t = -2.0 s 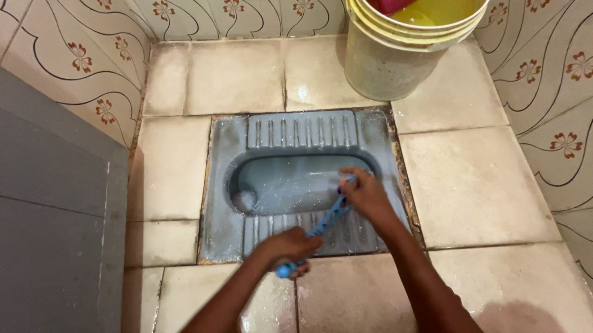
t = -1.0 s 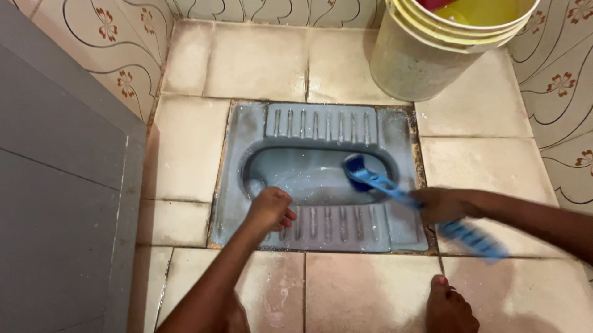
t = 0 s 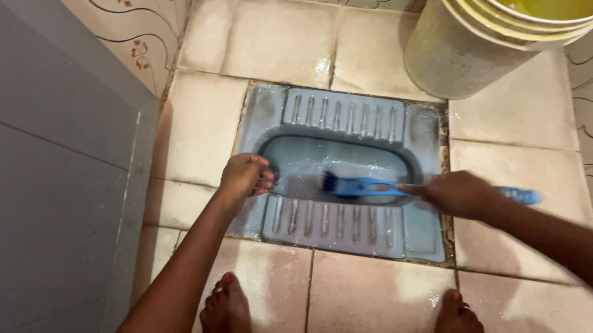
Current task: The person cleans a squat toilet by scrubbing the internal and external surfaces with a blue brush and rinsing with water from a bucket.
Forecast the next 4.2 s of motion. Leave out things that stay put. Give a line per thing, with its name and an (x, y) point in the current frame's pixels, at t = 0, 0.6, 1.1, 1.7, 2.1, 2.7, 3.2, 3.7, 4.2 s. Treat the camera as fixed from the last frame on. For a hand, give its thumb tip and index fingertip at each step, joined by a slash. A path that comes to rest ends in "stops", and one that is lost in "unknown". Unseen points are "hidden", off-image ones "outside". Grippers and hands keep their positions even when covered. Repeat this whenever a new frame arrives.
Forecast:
blue toilet brush: (422, 191) (411, 173) (417, 159) (378, 164) (414, 180) (452, 194) (345, 206) (337, 221) (320, 230)
left hand: (261, 164)/(266, 165) (242, 156)/(250, 158) (241, 154)/(250, 152) (237, 152)/(245, 151) (245, 149)/(253, 147) (243, 143)/(249, 145) (230, 144)/(238, 141) (222, 135)/(231, 130) (205, 105)/(210, 100)
right hand: (421, 201)/(395, 187) (432, 184)/(396, 166) (430, 170)/(395, 152) (394, 173)/(362, 157) (427, 188)/(395, 168) (475, 204)/(438, 182) (348, 212)/(335, 197) (348, 233)/(333, 207) (324, 245)/(317, 222)

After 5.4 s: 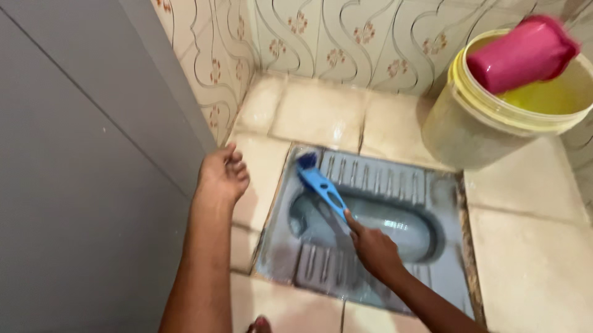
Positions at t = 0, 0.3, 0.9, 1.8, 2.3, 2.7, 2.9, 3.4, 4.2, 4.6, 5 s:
blue toilet brush: (347, 217) (340, 260) (328, 276) (289, 260) (308, 253) (339, 308) (334, 263) (346, 242) (368, 241) (346, 203) (416, 230)
left hand: (230, 151)/(233, 147) (233, 151)/(233, 146) (237, 143)/(237, 140) (229, 147)/(228, 138) (226, 149)/(225, 140) (222, 146)/(223, 137) (220, 149)/(220, 139) (220, 152)/(219, 144) (219, 162)/(220, 153) stops
right hand: (352, 234)/(346, 209) (350, 277)/(344, 251) (334, 296)/(330, 275) (293, 259)/(286, 268) (308, 250)/(301, 256) (349, 326)/(341, 294) (337, 280)/(331, 249) (351, 253)/(341, 226) (376, 260)/(367, 233) (347, 221)/(347, 194) (409, 247)/(413, 223)

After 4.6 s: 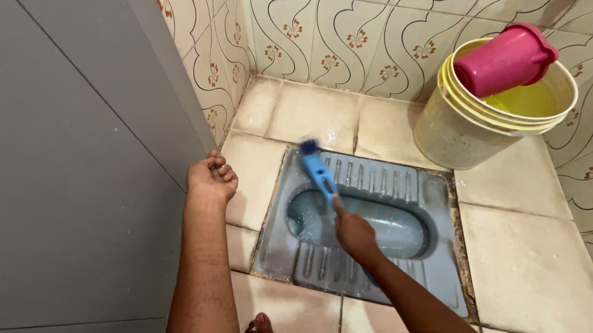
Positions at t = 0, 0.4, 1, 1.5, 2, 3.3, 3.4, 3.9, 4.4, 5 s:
blue toilet brush: (336, 203) (404, 229) (401, 227) (430, 226) (340, 221) (318, 204) (317, 192) (315, 223) (315, 266) (319, 255)
left hand: (214, 161)/(214, 153) (214, 160)/(214, 152) (226, 158)/(226, 152) (228, 160)/(227, 152) (226, 161)/(225, 155) (223, 162)/(221, 156) (223, 161)/(222, 155) (222, 163)/(221, 157) (225, 164)/(224, 158) (275, 134)/(277, 133)
right hand: (338, 221)/(338, 194) (397, 245)/(402, 222) (398, 241)/(399, 216) (422, 238)/(428, 214) (339, 236)/(340, 209) (315, 214)/(317, 191) (312, 202)/(315, 182) (312, 235)/(314, 210) (314, 288)/(313, 256) (320, 275)/(318, 247)

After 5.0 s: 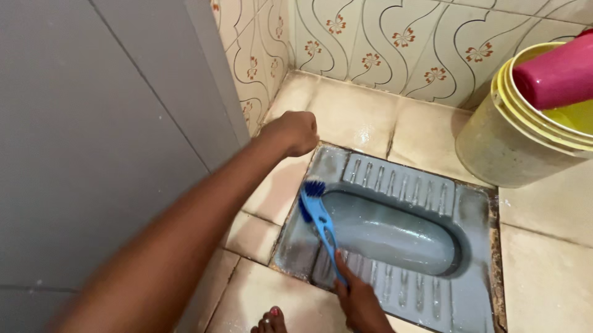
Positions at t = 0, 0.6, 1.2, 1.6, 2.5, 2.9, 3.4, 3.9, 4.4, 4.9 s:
blue toilet brush: (338, 262) (329, 268) (361, 227) (333, 224) (352, 201) (335, 260) (343, 227) (358, 223) (325, 260) (312, 224)
left hand: (307, 134)/(309, 133) (255, 165)/(249, 157) (254, 192)/(258, 188) (250, 196)/(254, 192) (250, 200)/(253, 196) (253, 198)/(254, 191) (256, 203)/(254, 195) (260, 206)/(257, 198) (263, 208)/(258, 200) (263, 205)/(260, 195)
right hand: (337, 282)/(338, 253) (333, 285)/(333, 252) (355, 237)/(362, 211) (328, 235)/(336, 210) (347, 212)/(352, 188) (337, 287)/(339, 256) (341, 242)/(343, 213) (356, 239)/(359, 214) (325, 256)/(325, 262) (310, 218)/(306, 227)

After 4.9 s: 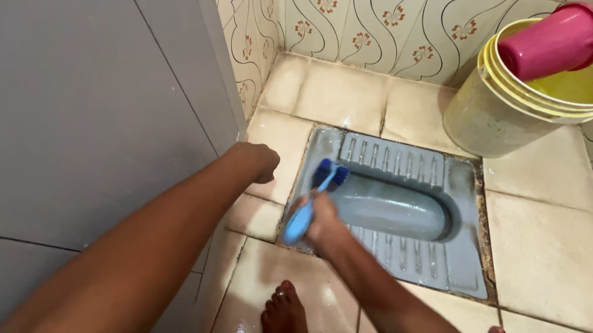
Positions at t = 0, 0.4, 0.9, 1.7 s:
blue toilet brush: (314, 198) (354, 175) (319, 200) (348, 198)
right hand: (311, 192)/(309, 200) (360, 169)/(365, 170) (316, 193)/(316, 200) (345, 191)/(341, 197)

